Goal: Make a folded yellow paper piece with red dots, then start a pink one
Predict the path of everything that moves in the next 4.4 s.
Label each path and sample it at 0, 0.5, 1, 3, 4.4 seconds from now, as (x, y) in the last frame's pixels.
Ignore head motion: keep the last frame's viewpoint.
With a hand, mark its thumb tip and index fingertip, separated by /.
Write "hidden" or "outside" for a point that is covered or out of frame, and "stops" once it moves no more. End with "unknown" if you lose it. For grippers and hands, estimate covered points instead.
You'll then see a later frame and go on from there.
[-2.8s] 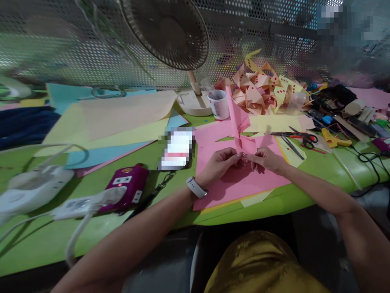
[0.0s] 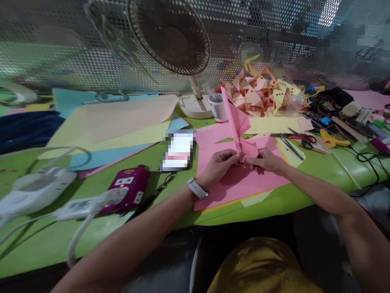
pink folded paper piece: (239, 135) (239, 137) (240, 138) (244, 162) (239, 162)
right hand: (244, 160)/(250, 169) (243, 162)/(250, 167) (245, 160)/(248, 168) (246, 170)/(258, 170) (246, 173)/(238, 171)

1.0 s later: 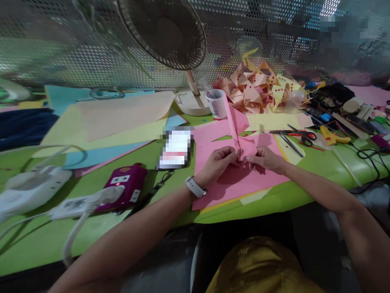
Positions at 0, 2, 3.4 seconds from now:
pink folded paper piece: (238, 135) (242, 159) (238, 160)
right hand: (244, 158)/(247, 165) (245, 168)/(257, 168) (244, 170)/(237, 168)

